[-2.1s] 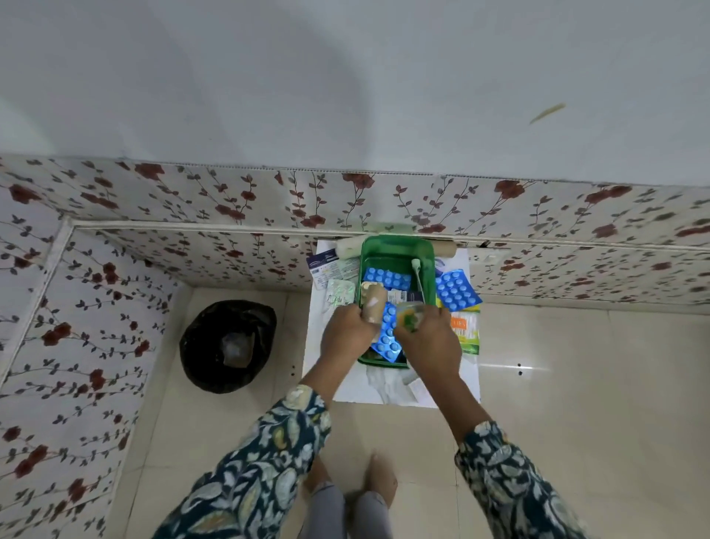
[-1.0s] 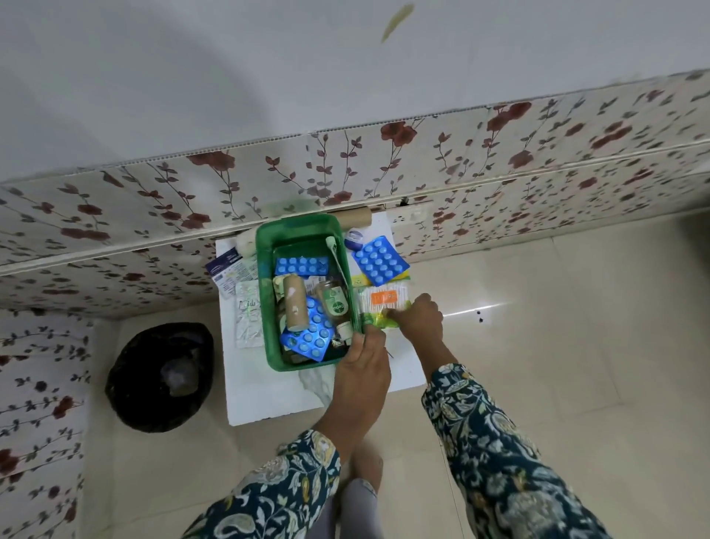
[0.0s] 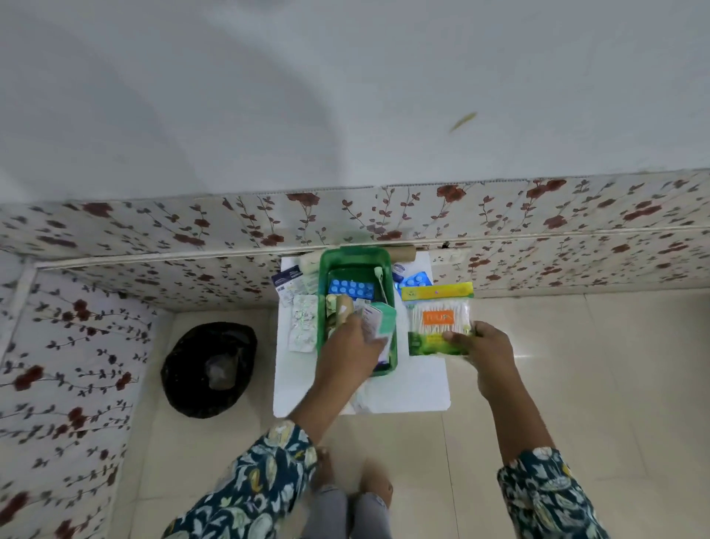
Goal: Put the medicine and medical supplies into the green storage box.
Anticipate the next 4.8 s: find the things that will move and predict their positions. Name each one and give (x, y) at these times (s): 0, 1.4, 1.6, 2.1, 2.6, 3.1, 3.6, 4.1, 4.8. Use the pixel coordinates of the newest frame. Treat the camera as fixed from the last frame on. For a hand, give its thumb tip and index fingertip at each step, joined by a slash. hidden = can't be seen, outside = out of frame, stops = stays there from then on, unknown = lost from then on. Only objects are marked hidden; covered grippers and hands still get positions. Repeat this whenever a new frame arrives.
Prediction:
tan bandage roll: (344, 308) hidden (354, 327) (348, 323) (341, 320) (335, 317) stops
white and green medicine box: (376, 321) (330, 278) (333, 276) (333, 276) hidden hidden hidden hidden hidden
green and yellow cotton swab packet: (438, 319) (353, 273) (355, 274) (358, 277) (353, 266) (356, 274) stops
blue pill blister pack: (416, 281) (416, 281) (416, 281) (416, 281) (416, 281) (419, 303) (434, 319) (371, 323) (362, 347)
small blue and white container: (398, 273) (398, 273) (398, 273) (398, 273) hidden hidden hidden (340, 319) (334, 300)
left hand: (385, 332)/(364, 323) (349, 324)/(349, 312) (350, 317)/(344, 309) (340, 317)/(334, 313) (357, 276)/(359, 264) (403, 270)/(398, 265) (407, 277)/(407, 268) (337, 328)/(341, 303) (331, 301)/(334, 272)
right hand: (443, 337)/(446, 328) (355, 295)/(352, 280) (357, 294)/(354, 276) (355, 296)/(353, 291) (397, 268)/(388, 263) (423, 306)/(434, 298) (449, 319)/(449, 309) (389, 321)/(395, 309) (384, 310)/(375, 299)

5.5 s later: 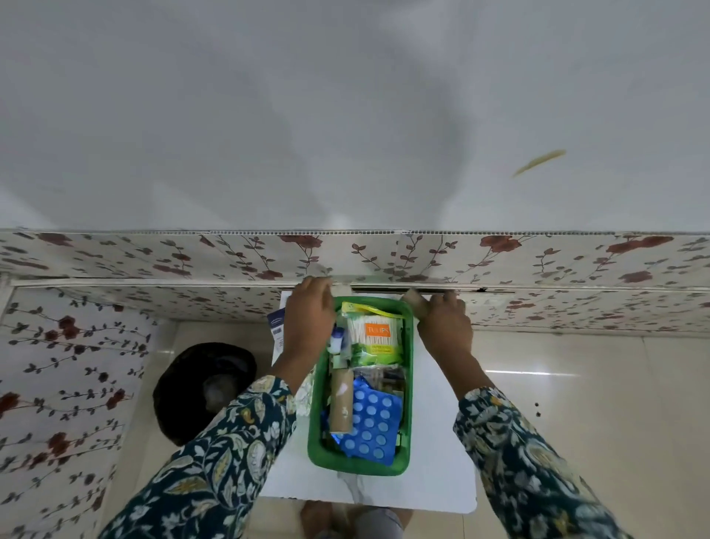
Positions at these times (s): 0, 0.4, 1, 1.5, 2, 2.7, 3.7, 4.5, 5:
tan bandage roll: (418, 303) (406, 287) (384, 395) (376, 428) (344, 450) stops
white gauze roll: (325, 296) (328, 294) (337, 391) (351, 429) (334, 458) stops
silver foil blister pack: (303, 397) (303, 397) (303, 397) (303, 397) (301, 371) (224, 407) (284, 454) (292, 456) outside
navy and white medicine sachet: (278, 329) (278, 329) (278, 329) (278, 329) (278, 329) (264, 349) (334, 388) (327, 397) (245, 486)
left hand: (322, 291)/(328, 284) (307, 314)/(314, 289) (332, 393)/(329, 389) (337, 419)/(338, 401) (306, 399)/(283, 380) (242, 419)/(235, 420) (310, 420)/(315, 428) (334, 428)/(358, 384) (304, 395)/(300, 371)
right hand: (429, 319)/(435, 303) (418, 305)/(424, 280) (383, 401)/(407, 400) (398, 414)/(398, 400) (321, 340)/(314, 334) (288, 330)/(279, 312) (399, 374)/(412, 348) (369, 380)/(364, 348) (423, 372)/(410, 358)

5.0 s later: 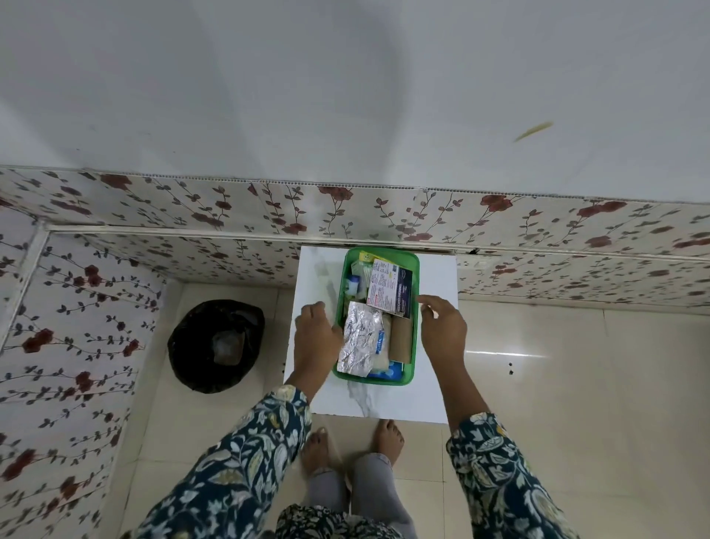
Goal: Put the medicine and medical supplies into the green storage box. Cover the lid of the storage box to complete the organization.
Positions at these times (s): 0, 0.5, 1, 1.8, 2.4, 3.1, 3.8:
green plastic storage box: (376, 316) (345, 312) (358, 317) (375, 314) (375, 314) (375, 314) (376, 297)
green lid with yellow label: hidden (399, 321) (390, 280) (376, 314) (376, 305) (374, 303) (375, 293)
left hand: (331, 325)/(325, 308) (299, 330)/(306, 333) (333, 335)/(341, 337) (354, 356)/(351, 353) (351, 342)/(347, 333) (355, 292)/(350, 247) (354, 314)/(340, 276)
right hand: (430, 307)/(419, 297) (406, 349)/(416, 348) (386, 338)/(392, 314) (407, 351)/(413, 349) (397, 354)/(413, 346) (392, 285)/(403, 250) (398, 309)/(404, 274)

